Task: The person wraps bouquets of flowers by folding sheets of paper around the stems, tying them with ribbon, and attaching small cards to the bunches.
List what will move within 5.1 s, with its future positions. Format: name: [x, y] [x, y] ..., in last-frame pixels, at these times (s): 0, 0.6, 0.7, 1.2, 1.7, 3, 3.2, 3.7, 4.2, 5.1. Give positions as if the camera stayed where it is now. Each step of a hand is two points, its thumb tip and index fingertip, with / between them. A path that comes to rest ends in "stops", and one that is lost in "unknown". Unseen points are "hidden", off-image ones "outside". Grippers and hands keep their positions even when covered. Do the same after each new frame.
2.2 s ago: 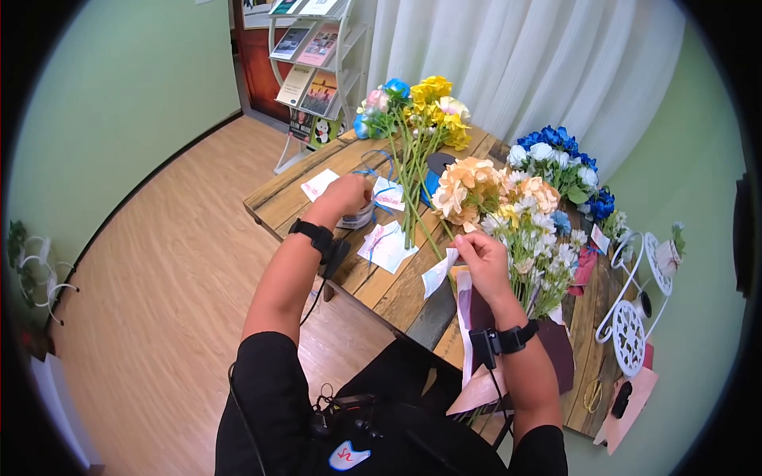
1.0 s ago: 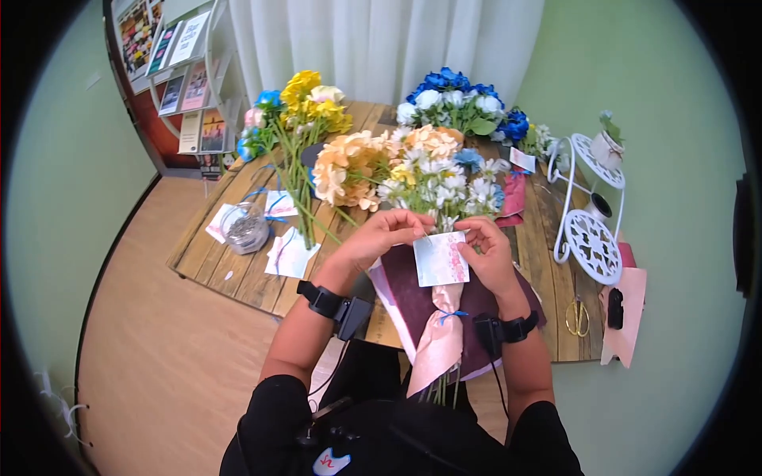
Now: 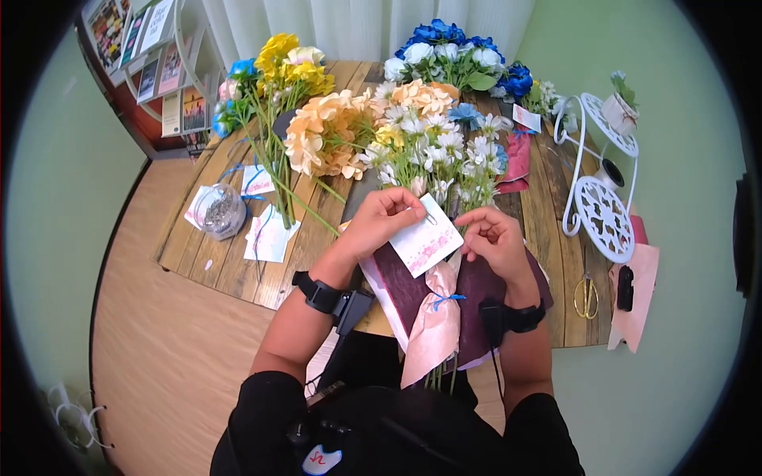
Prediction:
white card with pink floral print: [425, 237] [434, 260] [434, 258] [421, 292] [426, 294] [421, 298] [421, 296] [426, 293] [433, 296] [432, 298]
metal paper clip: [430, 218] [443, 235] [446, 235] [459, 217] [454, 246] [449, 253] [447, 255] [446, 260] stops
left hand: [422, 213]/[422, 213] [438, 239]/[438, 238] [439, 241]/[439, 238] [433, 273]/[440, 252] [442, 274]/[438, 261] [437, 276]/[431, 269] [437, 274]/[432, 269] [439, 272]/[435, 266] [442, 274]/[434, 265] [444, 280]/[437, 265]
right hand: [467, 238]/[461, 222] [448, 243]/[453, 235] [449, 241]/[455, 236] [475, 218]/[468, 212] [463, 242]/[463, 242] [455, 247]/[461, 246] [453, 248]/[457, 249] [450, 253]/[451, 254] stops

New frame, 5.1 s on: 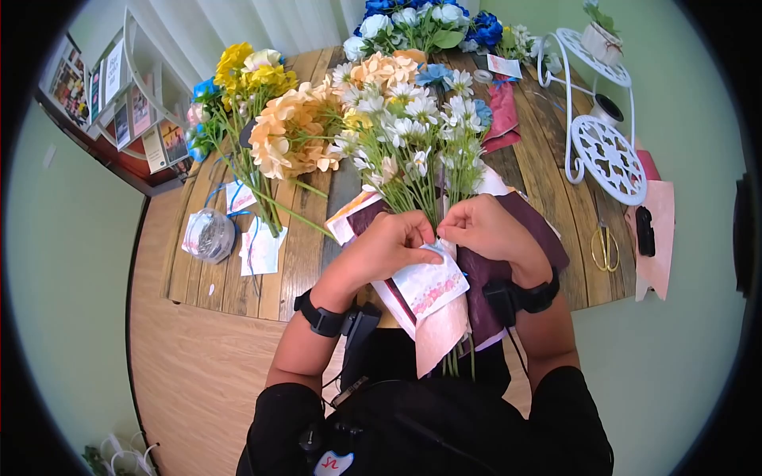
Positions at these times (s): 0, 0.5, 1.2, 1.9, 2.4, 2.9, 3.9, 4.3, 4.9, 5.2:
white card with pink floral print: [430, 282] [431, 281] [430, 279] [431, 281] [427, 275] [449, 263] [323, 45] [323, 84] [324, 90] [309, 94]
white and peach bouquet in pink paper: [419, 156] [419, 156] [419, 156] [419, 156] [413, 159] [412, 141] [306, 25] [311, 59] [306, 63] [235, 89]
maroon and red wrapping paper: [474, 269] [474, 269] [474, 269] [474, 269] [474, 269] [412, 278] [401, 281] stops
left hand: [438, 260]/[428, 246] [438, 260]/[425, 244] [439, 261]/[425, 243] [435, 248]/[412, 238] [408, 203]/[395, 225] [380, 182]/[377, 205] [362, 205]/[343, 224] [361, 205]/[342, 221] [352, 200]/[337, 218] [361, 196]/[355, 204]
right hand: [444, 234]/[446, 232] [446, 240]/[447, 238] [447, 233]/[448, 233] [448, 223]/[461, 231] [423, 313]/[459, 285] [441, 289]/[453, 268] [330, 66]/[331, 57] [332, 105]/[330, 96] [329, 110]/[354, 83] [245, 98]/[254, 77]

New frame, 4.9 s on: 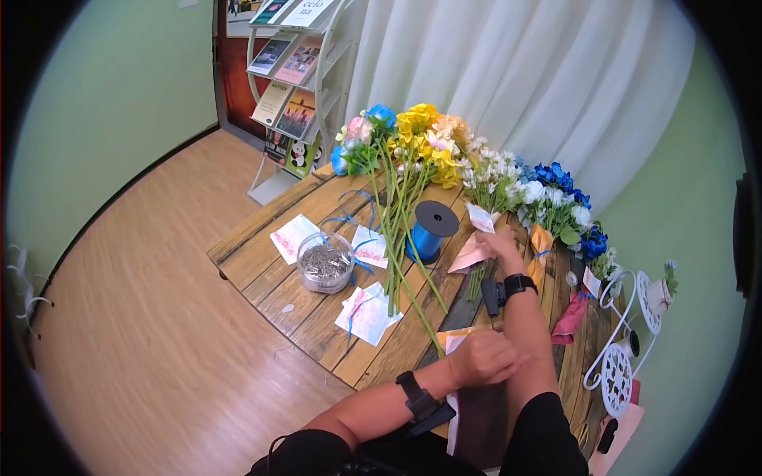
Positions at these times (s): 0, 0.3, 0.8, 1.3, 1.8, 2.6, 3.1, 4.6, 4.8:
bunch of yellow, blue and pink flowers: [400, 178] [400, 178] [400, 178] [402, 177] [402, 178] [430, 123] [598, 114] [543, 343] [541, 338]
left hand: [523, 356]/[506, 360] [516, 350]/[508, 352] [512, 364]/[518, 360] [515, 378]/[508, 375] [515, 376]/[510, 376] [514, 357]/[524, 348] [517, 376]/[508, 371] [512, 378]/[507, 364] [490, 369]/[488, 347]
right hand: [478, 239]/[501, 229] [462, 192]/[472, 178] [363, 204]/[410, 187] [388, 211]/[421, 206] [390, 210]/[396, 215] [418, 142]/[426, 153] [584, 147]/[592, 169] [524, 385]/[532, 389] [519, 381]/[527, 384]

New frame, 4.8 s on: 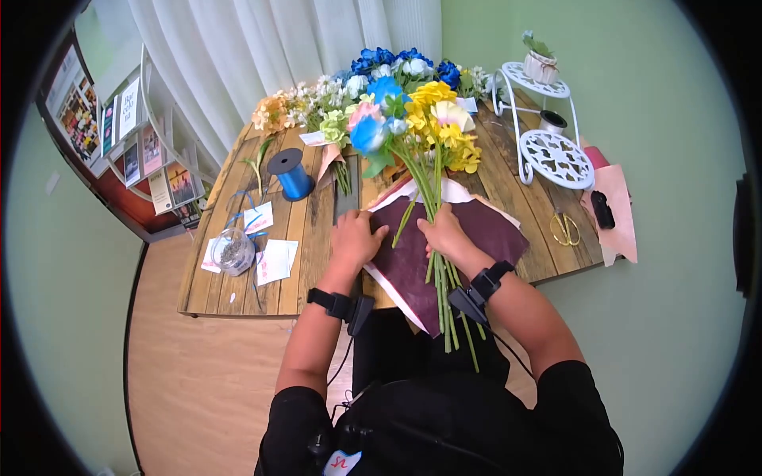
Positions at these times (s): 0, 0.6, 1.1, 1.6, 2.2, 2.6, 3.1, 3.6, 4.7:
bunch of yellow, blue and pink flowers: [426, 176] [422, 182] [420, 189] [418, 189] [418, 189] [418, 189] [418, 189] [418, 189] [414, 178]
left hand: [384, 229]/[370, 215] [368, 225]/[358, 215] [380, 210]/[370, 207] [361, 238]/[360, 241] [359, 240]/[348, 232] [355, 227]/[350, 226] [381, 226]/[372, 226] [401, 261]/[398, 250] [423, 253]/[415, 221]
right hand: [418, 220]/[437, 218] [420, 231]/[438, 221] [434, 219]/[453, 236] [513, 237]/[522, 233] [518, 230]/[530, 232] [512, 222]/[516, 228] [485, 215]/[487, 219] [480, 239]/[481, 233] [426, 231]/[432, 197]

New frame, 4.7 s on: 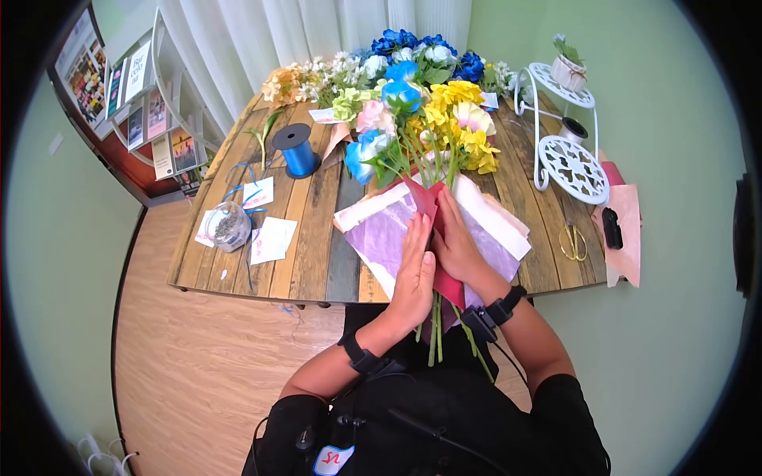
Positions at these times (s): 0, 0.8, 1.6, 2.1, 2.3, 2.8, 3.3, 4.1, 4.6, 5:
piece of blue ribbon: [249, 248] [249, 248] [249, 248] [249, 248] [249, 248] [249, 234] [243, 220] [254, 201] [386, 239] [421, 236]
left hand: [430, 253]/[425, 217] [466, 265]/[468, 231] [417, 264]/[404, 241] [429, 271]/[415, 231] [427, 275]/[406, 237] [238, 230]/[235, 225] [229, 229]/[226, 227] [252, 209]/[251, 210] [392, 234]/[392, 239] [415, 250]/[411, 248]
right hand: [434, 227]/[445, 192] [445, 341]/[431, 316] [434, 236]/[435, 220] [424, 238]/[426, 225] [416, 242]/[422, 226] [416, 248]/[424, 230] [418, 247]/[427, 228] [417, 248]/[426, 228] [424, 247]/[430, 227] [424, 246]/[428, 224]

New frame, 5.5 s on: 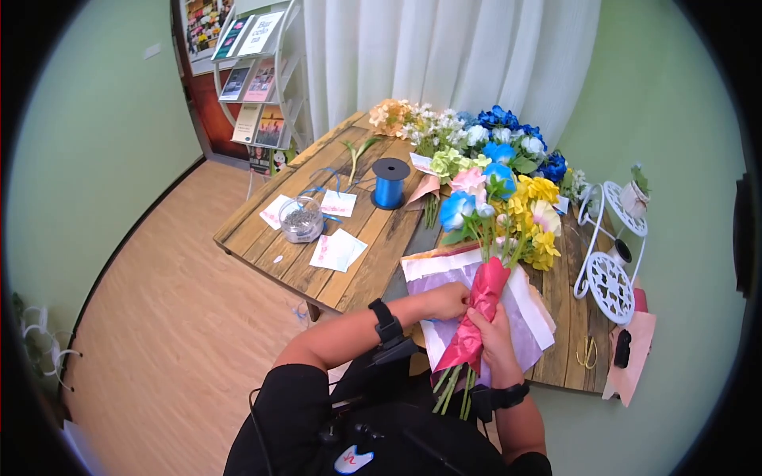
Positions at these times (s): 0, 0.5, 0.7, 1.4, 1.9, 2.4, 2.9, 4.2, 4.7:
piece of blue ribbon: [490, 320] [512, 338] [515, 337] [477, 312] [477, 306] [487, 310] [472, 321] [477, 316] [480, 319]
left hand: [466, 312]/[466, 311] [455, 310]/[449, 305] [472, 305]/[463, 300] [489, 298]/[484, 308] [483, 317]/[485, 314] [486, 309]/[479, 311] [477, 318]/[473, 312] [470, 325]/[475, 321] [470, 321]/[476, 318]
right hand: [470, 309]/[480, 295] [468, 317]/[489, 316] [467, 319]/[487, 318] [486, 333]/[490, 338] [490, 299]/[493, 300] [496, 318]/[498, 311] [480, 337]/[483, 336] [488, 316]/[479, 300] [491, 313]/[483, 295]

